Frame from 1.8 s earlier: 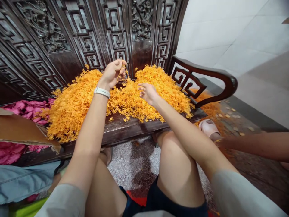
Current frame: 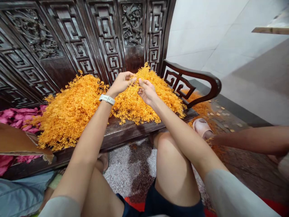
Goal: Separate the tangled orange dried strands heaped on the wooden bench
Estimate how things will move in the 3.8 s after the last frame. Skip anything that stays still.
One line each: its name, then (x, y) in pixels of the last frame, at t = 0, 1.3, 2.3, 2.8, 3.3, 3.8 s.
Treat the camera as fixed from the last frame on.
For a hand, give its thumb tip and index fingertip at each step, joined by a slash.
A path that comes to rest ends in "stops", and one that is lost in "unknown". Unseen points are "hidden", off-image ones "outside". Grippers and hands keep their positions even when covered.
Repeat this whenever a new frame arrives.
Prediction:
orange branching sprig: (137, 80) (119, 79) (141, 68) (151, 72) (152, 70) (156, 75)
left hand: (137, 81)/(136, 79) (115, 65)/(120, 73) (143, 77)/(140, 66) (138, 73)/(137, 54) (140, 81)/(139, 75) (151, 80)/(156, 81)
right hand: (136, 78)/(143, 82) (139, 76)/(140, 79) (142, 73)/(144, 75) (143, 72)/(146, 75) (145, 72)/(148, 75) (144, 75)/(143, 75)

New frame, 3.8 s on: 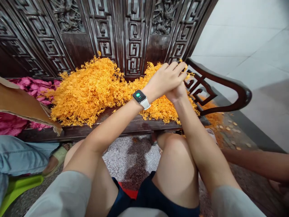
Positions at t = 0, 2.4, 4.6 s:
orange branching sprig: (184, 71) (151, 65) (164, 72)
right hand: (170, 68)/(168, 69) (155, 65)/(152, 75) (168, 65)/(165, 78)

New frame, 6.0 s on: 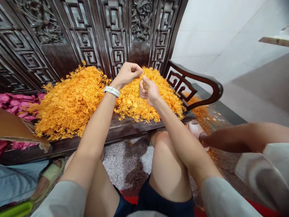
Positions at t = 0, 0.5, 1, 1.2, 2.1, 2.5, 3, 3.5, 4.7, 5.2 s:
orange branching sprig: (143, 75) (133, 138) (142, 124) (144, 92) (148, 79) (158, 75) (154, 78) (158, 86) (131, 110) (149, 104)
left hand: (145, 70)/(141, 73) (94, 30)/(101, 39) unknown
right hand: (141, 71)/(143, 86) (117, 124)/(134, 126) (128, 113)/(138, 117) (141, 76)/(141, 92) (150, 70)/(150, 77) (149, 75)/(151, 78) (145, 79)/(145, 83) (150, 79)/(151, 81) (136, 86)/(140, 91) (143, 101)/(145, 101)

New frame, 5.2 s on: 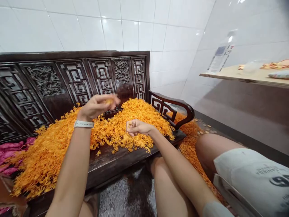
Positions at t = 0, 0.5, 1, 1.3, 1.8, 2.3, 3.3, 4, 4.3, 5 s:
orange branching sprig: (133, 134) (142, 115) (129, 101) (128, 103) (110, 103) (114, 102) (123, 110) (119, 101) (124, 111) (112, 102)
left hand: (108, 112)/(113, 108) (127, 118)/(129, 113) (134, 105)/(139, 108) (131, 107)/(133, 108) (117, 107)/(118, 108) (119, 101)/(120, 106) (126, 110)/(125, 110) (120, 107)/(119, 109) (125, 111)/(126, 113) (113, 104)/(111, 109)
right hand: (127, 133)/(130, 131) (136, 110)/(138, 111) (136, 107)/(139, 110) (127, 112)/(129, 114) (135, 118)/(128, 116) (116, 139)/(116, 122) (125, 126)/(131, 129) (125, 110)/(125, 115) (124, 110)/(128, 119) (125, 109)/(128, 113)

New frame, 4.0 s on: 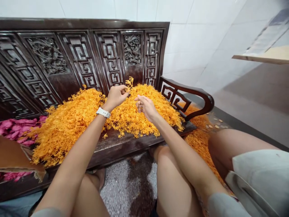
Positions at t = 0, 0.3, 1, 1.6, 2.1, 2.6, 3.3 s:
orange branching sprig: (129, 86) (135, 97) (121, 86) (126, 96) (115, 93) (128, 104) (113, 87)
left hand: (130, 92)/(129, 95) (135, 97)/(136, 100) (122, 88)/(120, 94) (132, 95)/(127, 98) (113, 92)/(112, 96) (126, 106)/(124, 107) (114, 87)/(112, 90)
right hand: (136, 96)/(135, 101) (135, 96)/(138, 106) (135, 94)/(138, 99) (138, 94)/(134, 99) (140, 159)/(132, 158) (130, 100)/(132, 101) (138, 93)/(133, 96)

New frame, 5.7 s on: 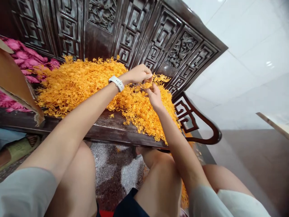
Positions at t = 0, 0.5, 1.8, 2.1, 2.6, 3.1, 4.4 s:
long orange flowering sprig: (154, 81) (161, 78) (166, 98) (189, 91) (171, 75) (147, 60) (146, 64)
left hand: (152, 77)/(150, 79) (155, 84)/(153, 83) (172, 99)/(166, 101) (173, 108)/(170, 106) (158, 93)/(157, 93) (154, 73)/(150, 74) (149, 80)/(146, 79)
right hand: (144, 88)/(146, 81) (146, 109)/(147, 105) (193, 101)/(180, 98) (172, 101)/(163, 107) (167, 101)/(165, 106) (184, 100)/(166, 108) (199, 94)/(178, 93)

